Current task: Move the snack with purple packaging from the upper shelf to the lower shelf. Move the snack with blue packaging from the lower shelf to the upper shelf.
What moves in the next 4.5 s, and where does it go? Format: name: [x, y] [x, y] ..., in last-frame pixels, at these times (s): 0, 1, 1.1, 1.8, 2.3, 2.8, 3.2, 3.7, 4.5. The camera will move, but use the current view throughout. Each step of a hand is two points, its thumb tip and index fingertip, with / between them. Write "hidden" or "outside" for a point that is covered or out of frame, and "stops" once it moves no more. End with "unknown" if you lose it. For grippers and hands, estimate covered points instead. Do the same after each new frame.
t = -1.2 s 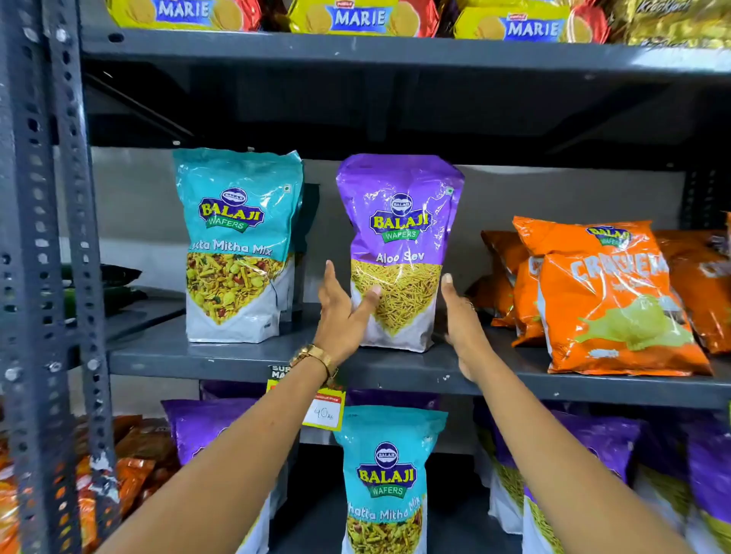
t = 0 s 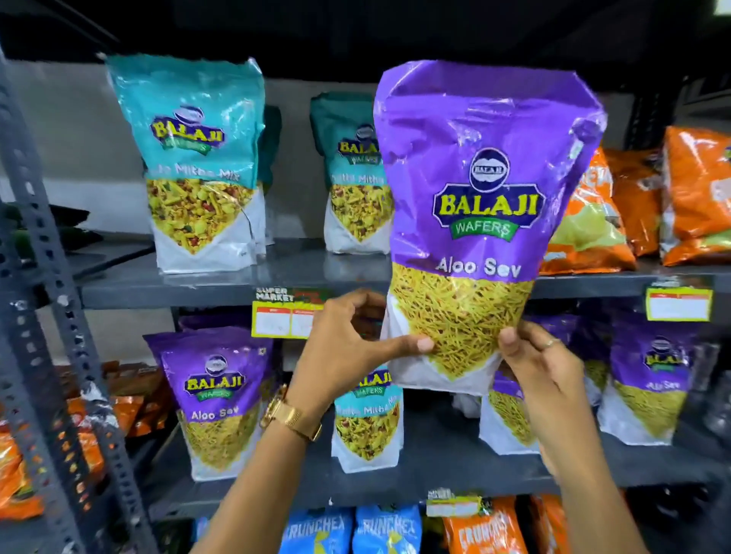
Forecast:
purple Balaji Aloo Sev pouch: [474, 234] [460, 394] [460, 390] [448, 394] stops
teal Balaji Khatta Mitha Mix pouch: [368, 406] [368, 406] [368, 406] [369, 389] [346, 405] [336, 446] [374, 305] [375, 137] [367, 172]
left hand: [433, 345]/[403, 315] [441, 451]/[419, 428] [441, 446]/[420, 427] [377, 444]/[333, 417] [337, 467]/[316, 444] [316, 532]/[298, 488] [340, 428]/[326, 379] [353, 220]/[343, 208] [354, 226]/[337, 227]
right hand: [505, 336]/[486, 322] [471, 443]/[467, 429] [473, 440]/[471, 428] [385, 434]/[386, 436] [356, 455]/[380, 432] [355, 510]/[375, 488] [394, 416]/[421, 399] [395, 202]/[417, 204] [385, 223]/[395, 218]

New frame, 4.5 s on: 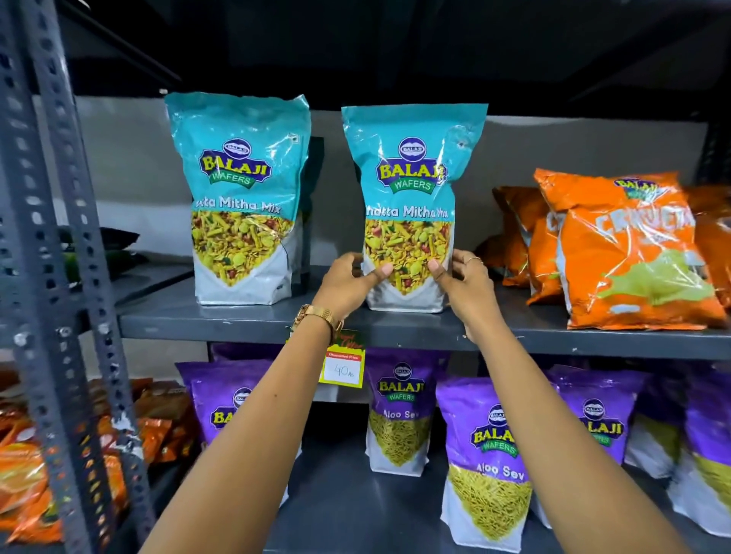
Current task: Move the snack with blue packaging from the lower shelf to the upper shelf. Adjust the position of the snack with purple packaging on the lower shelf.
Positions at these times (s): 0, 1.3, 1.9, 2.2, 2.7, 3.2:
purple Balaji Aloo Sev pouch: [489, 460] [489, 460] [483, 453] [434, 449] [405, 439] [406, 435]
left hand: [394, 262]/[375, 261] [420, 440]/[417, 412] [473, 509]/[442, 477] [418, 512]/[402, 485] [386, 498]/[370, 475] [393, 497]/[369, 472]
right hand: [427, 261]/[437, 254] [514, 449]/[520, 434] [489, 499]/[495, 492] [445, 498]/[453, 486] [412, 490]/[427, 478] [412, 482]/[433, 464]

